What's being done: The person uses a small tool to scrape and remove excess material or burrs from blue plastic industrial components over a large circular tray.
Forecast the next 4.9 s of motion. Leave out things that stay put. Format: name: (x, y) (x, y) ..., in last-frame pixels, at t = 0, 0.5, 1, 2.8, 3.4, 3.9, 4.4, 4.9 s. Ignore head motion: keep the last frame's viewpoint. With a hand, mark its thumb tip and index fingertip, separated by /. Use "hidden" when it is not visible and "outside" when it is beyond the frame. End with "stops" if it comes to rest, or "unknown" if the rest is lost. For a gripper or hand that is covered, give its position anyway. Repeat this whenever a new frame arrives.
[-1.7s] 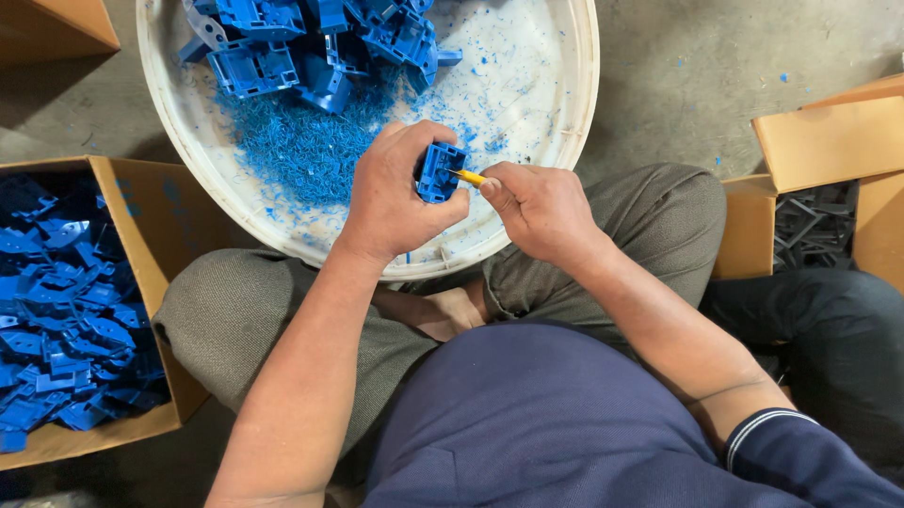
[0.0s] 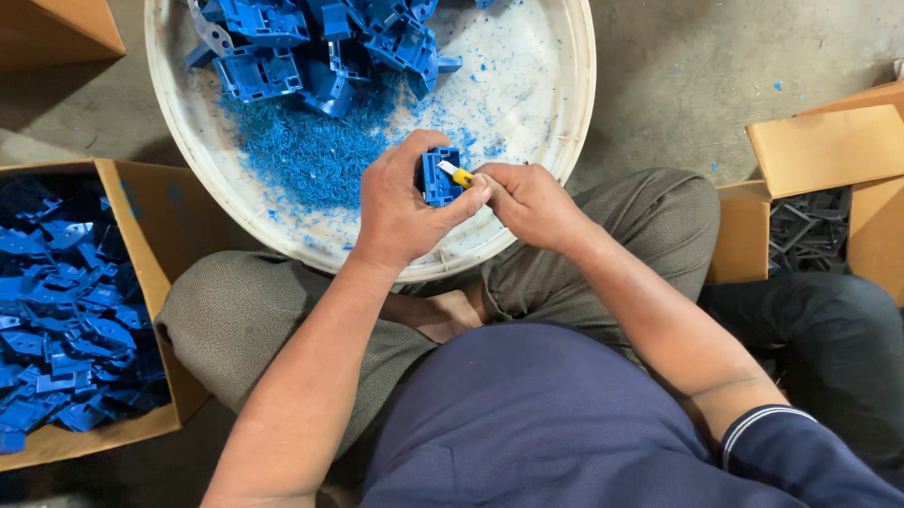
blue plastic housing: (441, 175) (438, 172) (423, 182) hidden (406, 192) (416, 206) (418, 218) (418, 218)
yellow utility knife: (460, 176) (455, 176) (466, 183) (451, 206) (481, 186) (454, 219) stops
left hand: (487, 191)/(447, 151) (482, 191)/(444, 153) (474, 206)/(427, 160) (442, 219)/(411, 175) (450, 217)/(420, 156) (459, 237)/(430, 187) (460, 248)/(430, 198) (461, 246)/(430, 197)
right hand: (481, 186)/(478, 194) (474, 189)/(469, 193) (481, 199)/(468, 183) (472, 229)/(454, 208) (502, 215)/(489, 203) (470, 230)/(455, 206) stops

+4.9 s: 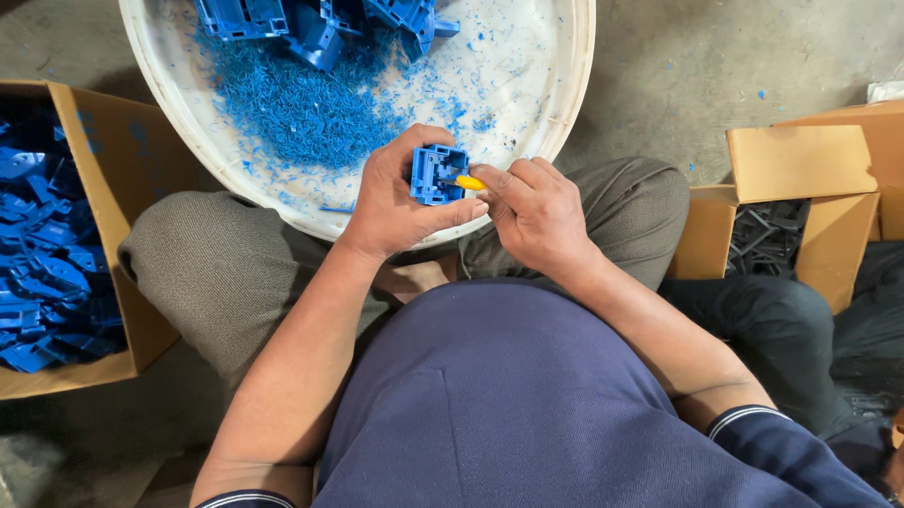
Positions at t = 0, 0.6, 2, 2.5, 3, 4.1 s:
blue plastic housing: (439, 175) (442, 186) (389, 203) (386, 197) (384, 193) (423, 192)
yellow utility knife: (469, 182) (463, 196) (437, 211) (439, 212) (442, 213) (452, 206)
left hand: (482, 210)/(454, 154) (470, 214)/(456, 166) (427, 222)/(414, 164) unknown
right hand: (490, 198)/(477, 168) (476, 201)/(477, 204) (469, 246)/(465, 236) (457, 231)/(454, 213) (460, 229)/(448, 216) (458, 220)/(459, 196)

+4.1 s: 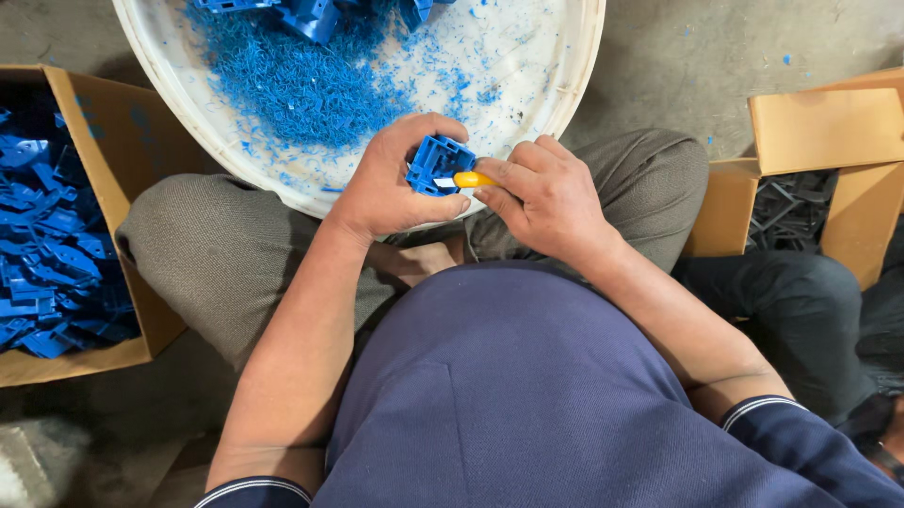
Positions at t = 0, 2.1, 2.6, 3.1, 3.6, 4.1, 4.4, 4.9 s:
blue plastic housing: (439, 165) (429, 116) (428, 117) (426, 119) (369, 160) (371, 172) (363, 163) (402, 191)
yellow utility knife: (472, 179) (473, 92) (401, 144) (499, 76) (439, 164) (424, 180) (411, 211) (455, 177)
right hand: (478, 194)/(479, 168) (444, 128)/(438, 111) (408, 173)/(401, 154) (504, 107)/(478, 114) (446, 174)/(434, 153) (428, 183)/(429, 176) (417, 217)/(418, 211) (426, 198)/(442, 173)

